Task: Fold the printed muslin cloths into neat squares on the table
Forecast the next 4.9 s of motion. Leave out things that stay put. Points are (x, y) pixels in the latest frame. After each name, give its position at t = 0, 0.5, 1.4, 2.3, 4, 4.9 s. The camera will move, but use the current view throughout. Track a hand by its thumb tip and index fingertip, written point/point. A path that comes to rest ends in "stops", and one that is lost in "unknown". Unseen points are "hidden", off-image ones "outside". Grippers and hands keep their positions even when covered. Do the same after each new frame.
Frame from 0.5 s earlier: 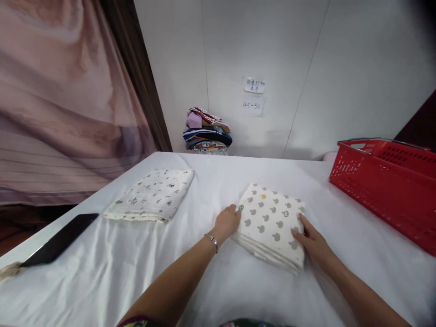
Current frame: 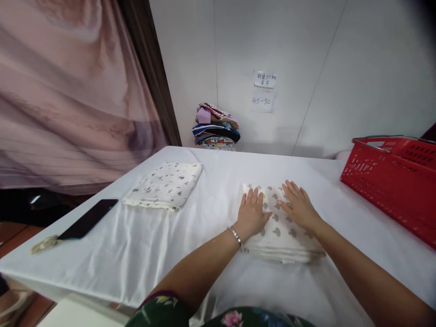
white muslin cloth with grey rabbit print: (278, 222) (275, 223) (277, 220) (257, 191) (263, 200) (262, 201)
left hand: (268, 215)/(262, 196) (268, 218)/(260, 202) (253, 203)/(247, 201) (237, 193)/(228, 184) (243, 195)/(237, 199) (239, 196)/(236, 197)
right hand: (281, 205)/(281, 191) (281, 226)/(282, 213) (298, 209)/(292, 209) unknown

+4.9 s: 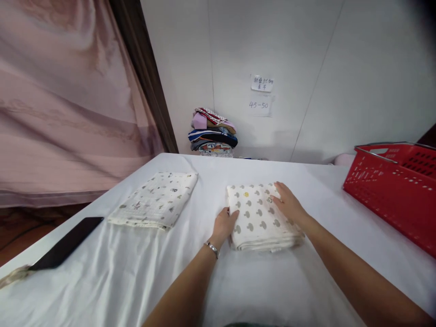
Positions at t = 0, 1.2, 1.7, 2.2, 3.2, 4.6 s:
white muslin cloth with grey rabbit print: (261, 216) (262, 216) (260, 216) (263, 216) (241, 200) (241, 203)
left hand: (236, 211)/(233, 212) (237, 213)/(233, 211) (237, 213)/(234, 212) (237, 213)/(233, 212) (220, 198)/(217, 194) (235, 222)/(237, 223)
right hand: (273, 197)/(274, 185) (239, 210)/(235, 202) (279, 208)/(283, 197) (278, 200)/(277, 198) (267, 198)/(272, 192) (264, 222)/(260, 223)

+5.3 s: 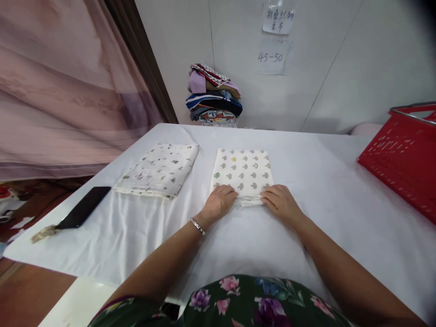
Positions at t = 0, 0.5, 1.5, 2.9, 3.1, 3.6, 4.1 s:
left hand: (236, 198)/(238, 197) (238, 198)/(238, 196) (238, 199)/(237, 198) (239, 203)/(238, 199) (238, 202)/(238, 199) (234, 200)/(237, 202) (238, 207)/(240, 199)
right hand: (265, 198)/(261, 198) (265, 198)/(260, 197) (264, 201)/(260, 198) (262, 204)/(259, 201) (262, 203)/(258, 200) (263, 203)/(260, 201) (262, 207)/(258, 201)

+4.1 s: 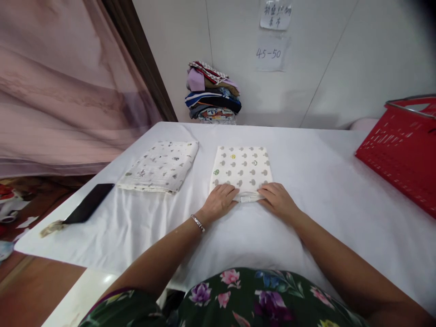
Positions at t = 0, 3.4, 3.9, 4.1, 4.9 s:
left hand: (238, 200)/(239, 192) (240, 197)/(238, 197) (219, 195)/(223, 194) (211, 195)/(221, 192) (235, 190)/(230, 176)
right hand: (260, 199)/(257, 194) (247, 209)/(242, 191) (246, 206)/(242, 190) stops

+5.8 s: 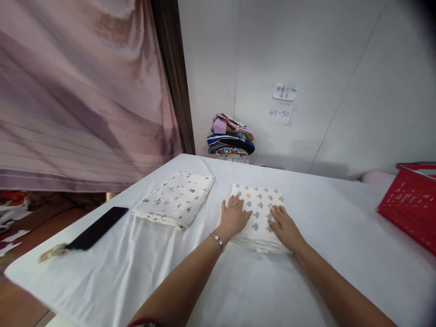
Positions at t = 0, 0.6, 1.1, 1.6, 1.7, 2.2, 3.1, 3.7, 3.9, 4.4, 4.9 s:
white muslin cloth with grey rabbit print: (259, 216) (259, 217) (258, 216) (276, 230) (274, 231) (281, 227) (276, 232) (275, 234) (275, 234) (278, 235) (264, 216)
right hand: (270, 221)/(270, 211) (264, 201)/(268, 194) (276, 219)/(281, 205) (302, 217)/(297, 206) (290, 219)/(287, 206) (264, 265)/(260, 239) (303, 229)/(301, 230) (285, 231)/(283, 216) (286, 233)/(283, 218) (299, 225)/(302, 217) (281, 217)/(286, 209)

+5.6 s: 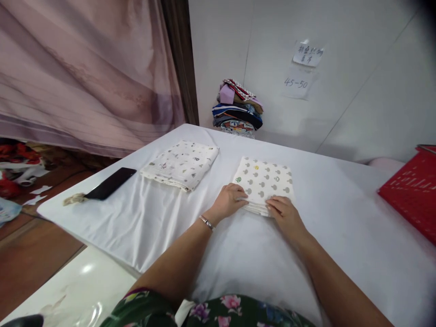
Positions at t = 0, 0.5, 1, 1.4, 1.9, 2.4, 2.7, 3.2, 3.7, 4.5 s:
right hand: (269, 206)/(264, 203) (270, 205)/(264, 205) (270, 207)/(265, 209) (267, 210)/(263, 208) (270, 208)/(265, 207) (271, 206)/(265, 208) (269, 209)/(264, 209) (269, 208)/(264, 207) (265, 213)/(264, 213) (269, 209)/(266, 209)

